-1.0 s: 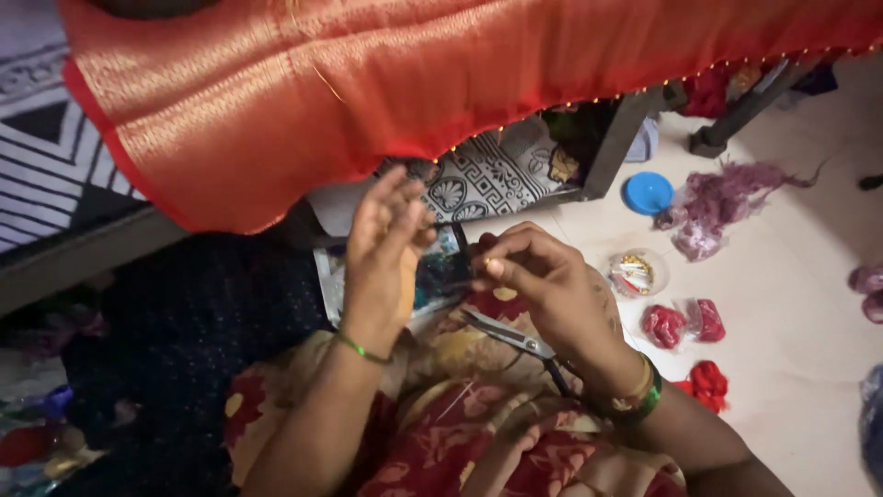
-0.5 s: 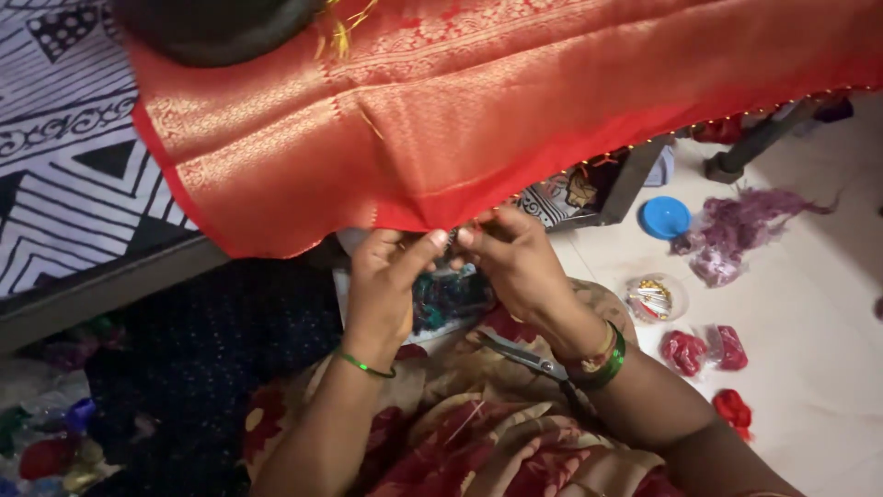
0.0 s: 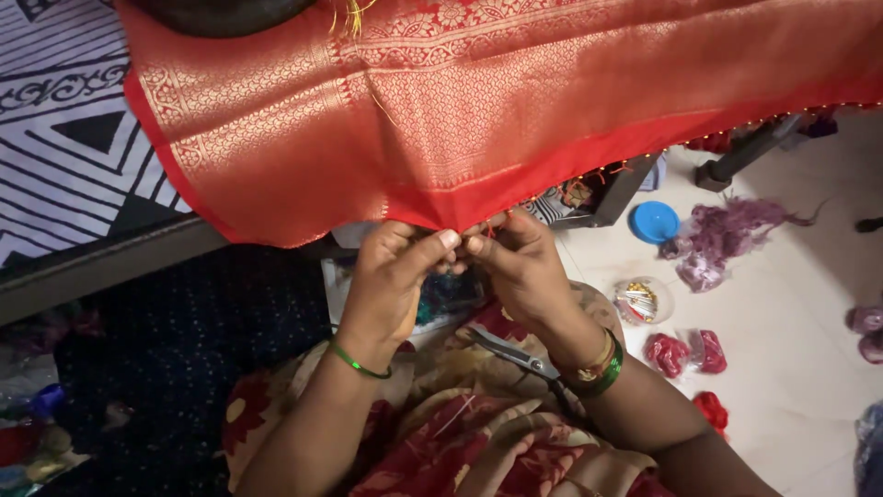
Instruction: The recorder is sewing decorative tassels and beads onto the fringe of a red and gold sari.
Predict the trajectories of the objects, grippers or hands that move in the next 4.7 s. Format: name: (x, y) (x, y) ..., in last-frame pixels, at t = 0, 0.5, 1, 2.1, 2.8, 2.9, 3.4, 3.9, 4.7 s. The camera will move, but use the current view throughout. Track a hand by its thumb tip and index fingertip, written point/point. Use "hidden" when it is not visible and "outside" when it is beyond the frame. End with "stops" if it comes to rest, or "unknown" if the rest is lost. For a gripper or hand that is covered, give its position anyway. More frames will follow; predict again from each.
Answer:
red and gold sari: (448, 104) (449, 104) (433, 93) (426, 79) (387, 141) stops
sewing needle with red thread: (464, 240) (455, 223) (451, 227) hidden hidden hidden hidden hidden (490, 309)
left hand: (447, 238)/(454, 233) (442, 233)/(442, 227) (427, 224)/(432, 209) (433, 212)/(439, 212) (396, 240)/(396, 243) (386, 255)/(389, 257) (387, 263)/(387, 259) (393, 274)/(392, 273) (469, 312)/(456, 269)
right hand: (473, 239)/(470, 230) (470, 231)/(461, 199) (464, 235)/(463, 224) (558, 346)/(559, 335) (544, 342)/(547, 330) (545, 339)/(549, 329) (552, 345)/(552, 332) (553, 328)/(545, 316) (507, 325)/(503, 310)

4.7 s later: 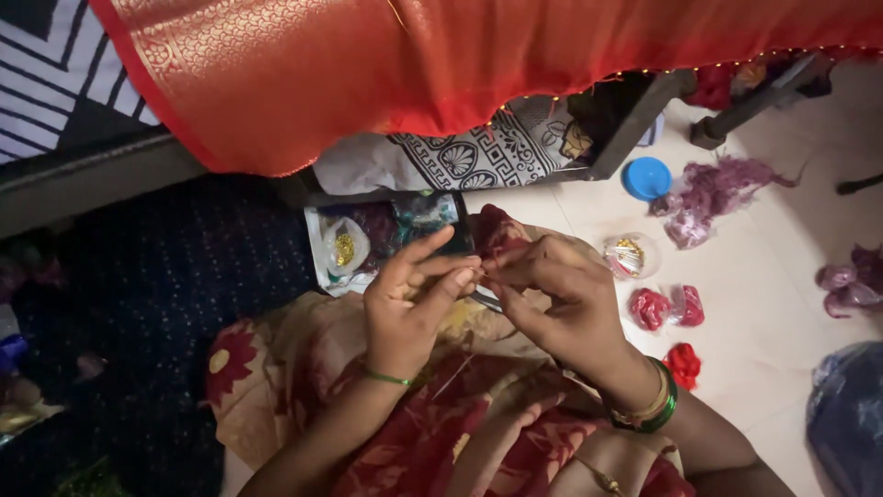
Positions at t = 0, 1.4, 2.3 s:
red and gold sari: (455, 48) (465, 12) (444, 35)
sewing needle with red thread: (483, 272) (489, 163) (465, 186)
left hand: (460, 275)/(448, 229) (450, 156)/(454, 154) (448, 189)/(445, 190)
right hand: (501, 290)/(498, 274) (508, 166)/(502, 166) (477, 192)/(484, 173)

